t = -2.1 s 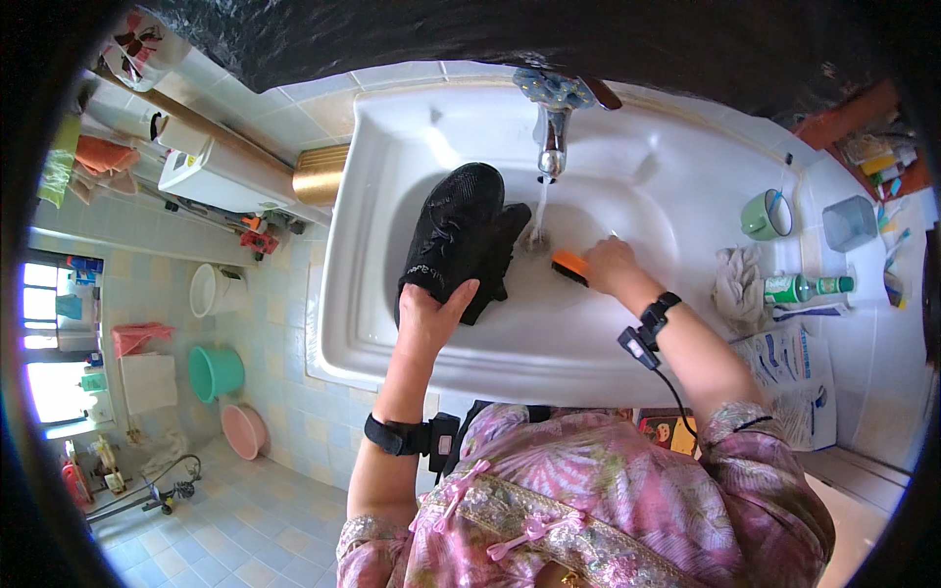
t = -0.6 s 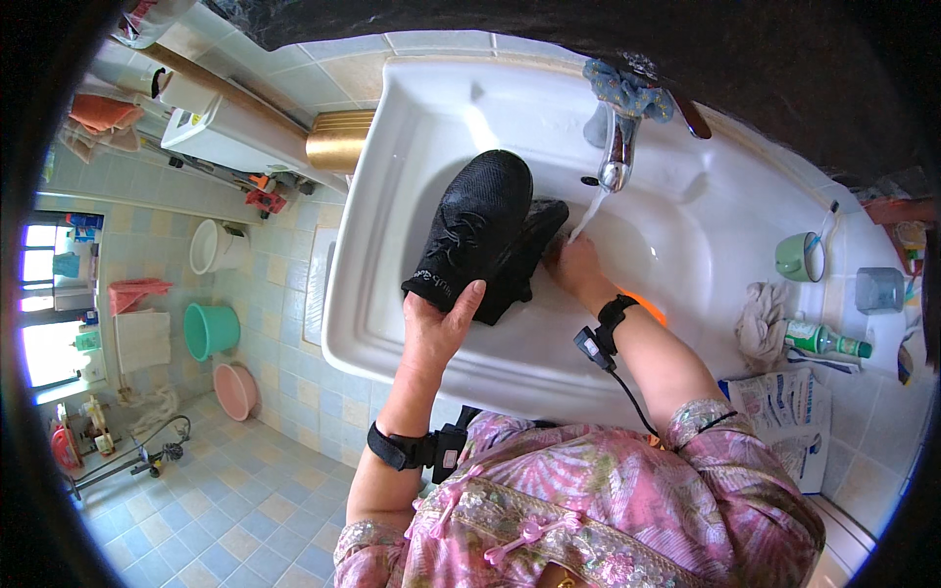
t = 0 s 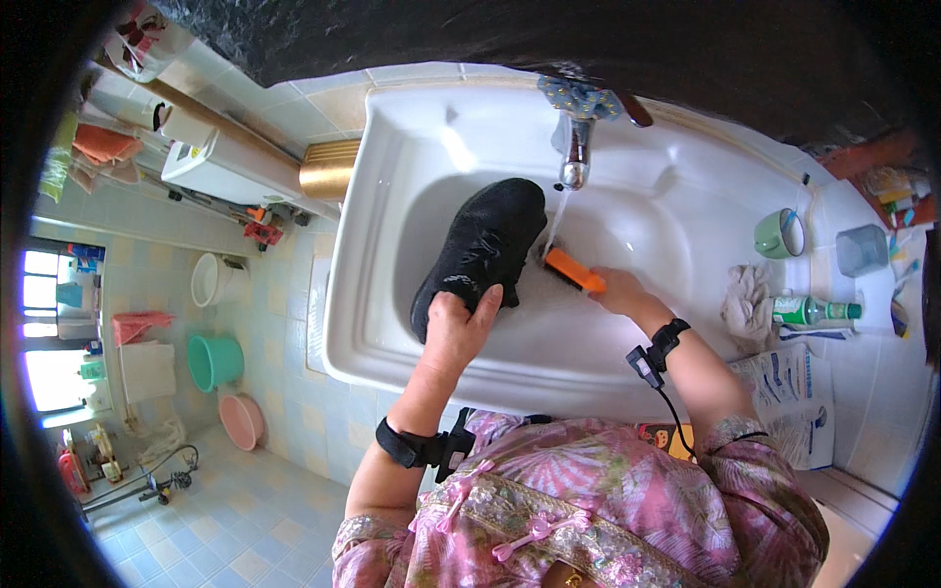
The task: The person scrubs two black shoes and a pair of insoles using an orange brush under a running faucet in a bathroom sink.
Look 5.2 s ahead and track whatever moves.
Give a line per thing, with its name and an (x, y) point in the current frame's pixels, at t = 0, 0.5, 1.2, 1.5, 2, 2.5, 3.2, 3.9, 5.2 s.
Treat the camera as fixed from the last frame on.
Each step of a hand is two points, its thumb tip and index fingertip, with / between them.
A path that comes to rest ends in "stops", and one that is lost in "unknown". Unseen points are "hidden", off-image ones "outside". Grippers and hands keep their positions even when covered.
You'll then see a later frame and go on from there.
black lace-up shoe: (482, 250) (545, 256) (521, 295) (531, 290) (534, 287) (583, 292) (598, 268) (600, 273) (589, 284)
orange scrub brush: (581, 275) (648, 308) (591, 324) (627, 294) (614, 309) (623, 334) stops
left hand: (494, 291)/(485, 288) (541, 286)/(533, 297) (551, 335)/(543, 325) (547, 338)/(543, 342) (532, 338)/(529, 335) (534, 298)/(538, 293) (541, 254)/(552, 239) (600, 281)/(568, 260) (554, 222)/(570, 237)
right hand: (582, 302)/(582, 272) (608, 289)/(607, 262) (580, 308)/(575, 285) (620, 283)/(619, 262) (619, 292)/(622, 264) (637, 273)/(609, 272) (659, 282)/(621, 277) (646, 292)/(622, 283) (617, 331)/(614, 286)

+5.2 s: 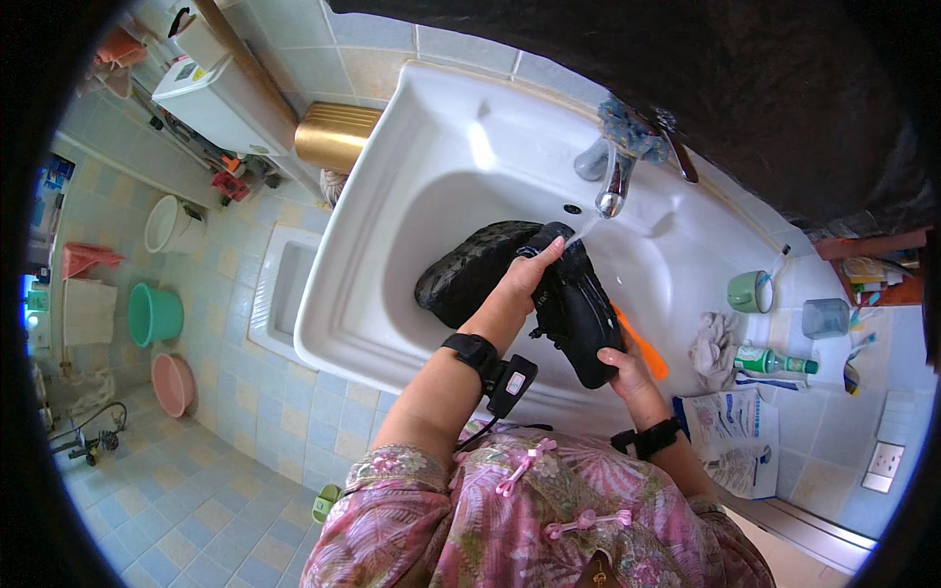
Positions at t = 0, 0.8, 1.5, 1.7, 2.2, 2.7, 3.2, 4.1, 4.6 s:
black lace-up shoe: (581, 306) (586, 309) (582, 301) (583, 300) (578, 293) (581, 289) (585, 293) (604, 298) (611, 305)
black insole: hidden hidden hidden hidden hidden hidden hidden (547, 269) (508, 244)
left hand: (562, 240)/(569, 257) (572, 246)/(571, 261) (556, 231)/(569, 244) (565, 237)/(567, 252) (569, 236)/(578, 246) (576, 236)/(583, 244) (573, 242)/(575, 250) (549, 286)/(539, 284) (454, 228)/(454, 232)
right hand: (603, 354)/(600, 312) (612, 350)/(603, 319) (610, 353)/(605, 306) (606, 353)/(605, 308) (595, 362)/(609, 309) (602, 361)/(615, 304) (609, 358)/(618, 305) (646, 327)/(628, 313) (656, 331)/(630, 318)

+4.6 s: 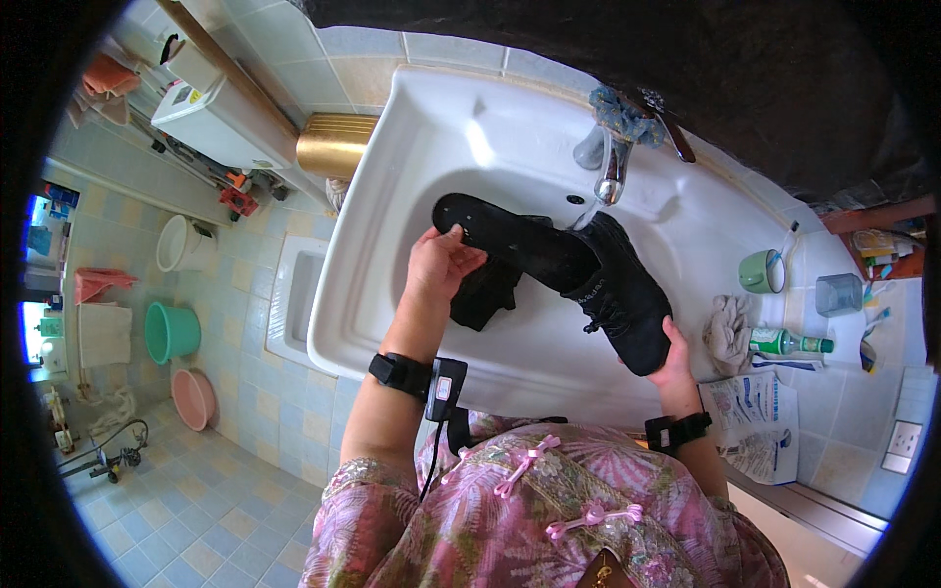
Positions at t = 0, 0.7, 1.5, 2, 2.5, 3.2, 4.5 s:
black lace-up shoe: (620, 294) (596, 303) (591, 303) (608, 300) stops
black lace-up shoe: (487, 291) (487, 291) (487, 291) (501, 270) (487, 286) (509, 276) (511, 273)
orange scrub brush: (662, 347) (662, 347) (662, 347) (641, 313) (658, 322) (657, 305) (582, 291)
black insole: (512, 240) (433, 179) (412, 155) stops
left hand: (457, 227)/(458, 232) (380, 189)/(382, 188) (395, 207)/(366, 187) (480, 299)/(452, 254) (458, 288)/(446, 271) (468, 308)/(477, 240) (451, 308)/(469, 240)
right hand: (667, 317)/(641, 306) (643, 313)/(610, 312) (632, 314)/(627, 314) (629, 319)/(638, 300) (623, 307)/(624, 291) (631, 316)/(645, 289) (540, 292)/(540, 267)

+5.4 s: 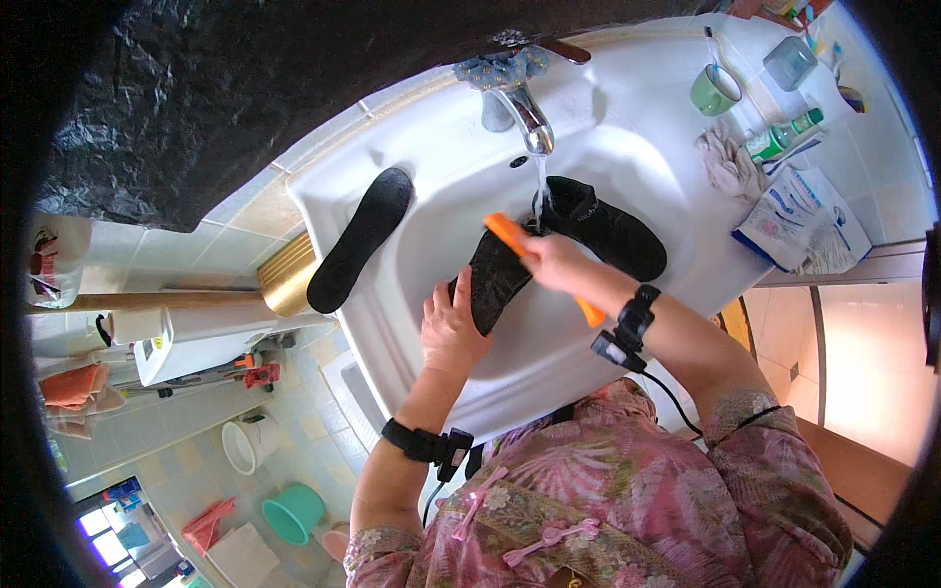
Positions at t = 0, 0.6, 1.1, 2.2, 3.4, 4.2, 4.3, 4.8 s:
orange scrub brush: (535, 260) (570, 260) (551, 267) (512, 288) (520, 274) (571, 253) (548, 272) (528, 270)
left hand: (483, 333)/(464, 267) (488, 334)/(455, 275) (491, 340)/(462, 279) (496, 321)/(443, 286) (500, 312)/(442, 285) (485, 319)/(432, 288) (484, 324)/(432, 294) (489, 329)/(444, 299)
right hand: (526, 260)/(517, 242) (553, 252)/(547, 237) (541, 270)/(530, 249) (528, 303)/(511, 287) (524, 286)/(510, 265) (549, 242)/(545, 228) (545, 269)/(534, 251) (525, 268)/(513, 250)

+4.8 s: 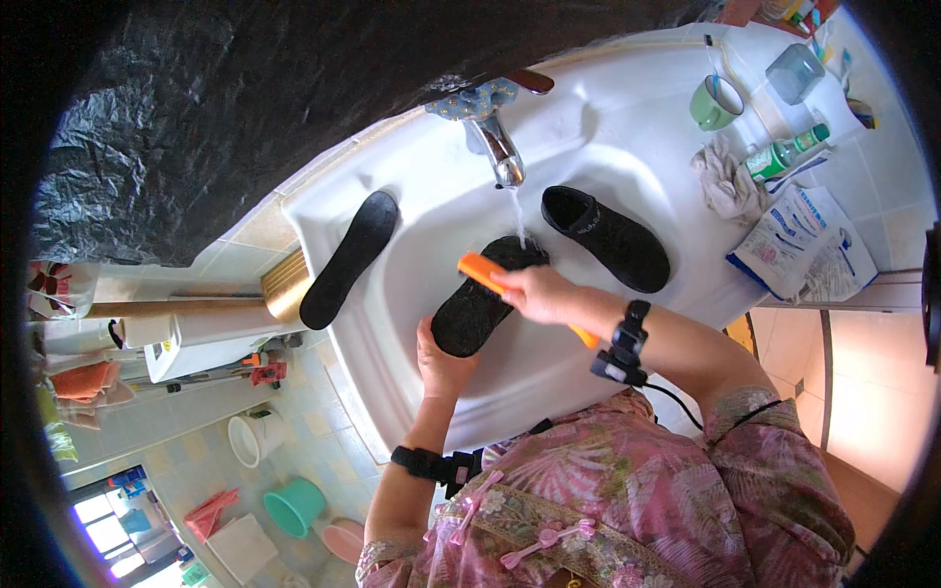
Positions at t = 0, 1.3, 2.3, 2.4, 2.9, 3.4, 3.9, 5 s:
black lace-up shoe: (482, 298) (501, 281) (500, 300) (497, 305) (502, 308) (514, 303) (510, 300) (505, 302)
orange scrub brush: (515, 291) (552, 287) (564, 276) (547, 288) (550, 286) (560, 280) (546, 264) (529, 299)
left hand: (475, 347)/(432, 316) (523, 306)/(465, 270) (494, 367)/(457, 294) (495, 369)/(457, 296) (504, 371)/(468, 300) (506, 372)/(477, 300) (510, 359)/(473, 292) (516, 352)/(469, 293)
right hand: (512, 288)/(501, 270) (514, 281)/(531, 283) (561, 281)/(557, 256) (553, 289)/(547, 265) (542, 279)/(541, 266) (552, 279)/(552, 268) (537, 274)/(534, 257) (534, 305)/(527, 284)

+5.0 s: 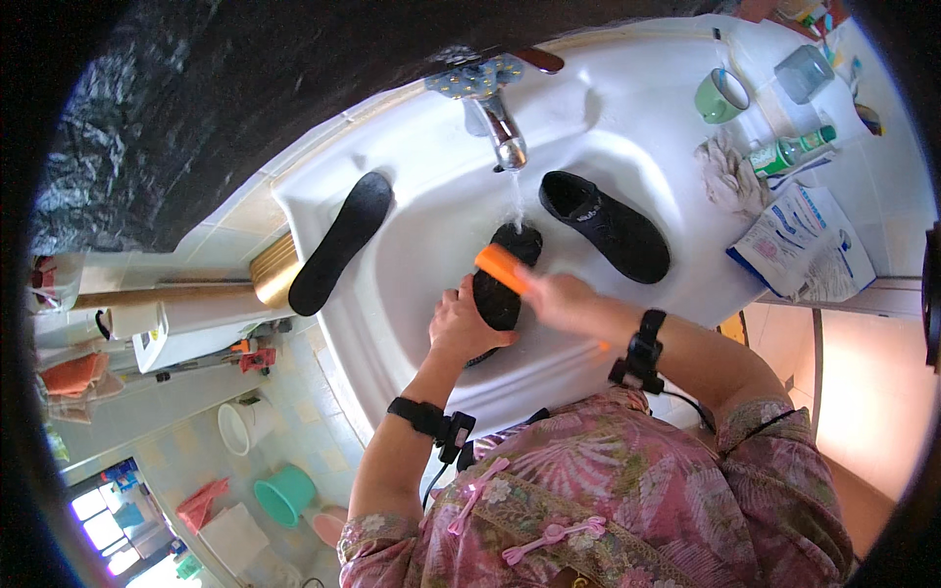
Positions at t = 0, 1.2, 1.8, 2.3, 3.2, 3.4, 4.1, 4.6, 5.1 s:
black lace-up shoe: (501, 288) (499, 285) (494, 278) (484, 279) (508, 260) (482, 232) (483, 266) (479, 240) (481, 245)
orange scrub brush: (526, 285) (522, 259) (556, 258) (542, 278) (527, 297) stops
left hand: (512, 339)/(465, 278) (506, 345)/(451, 289) (496, 337)/(446, 293) (436, 321)/(470, 310) (513, 347)/(473, 293) (491, 288)/(443, 247) (454, 239)/(451, 241) (447, 213)/(443, 220) (446, 224)/(444, 231)
right hand: (531, 291)/(525, 270) (544, 265)/(537, 238) (566, 251)/(565, 226) (557, 264)/(559, 260) (534, 253)/(526, 244) (518, 250)/(512, 241) (510, 275)/(489, 243) (506, 248)/(480, 223) (501, 240)/(483, 222)

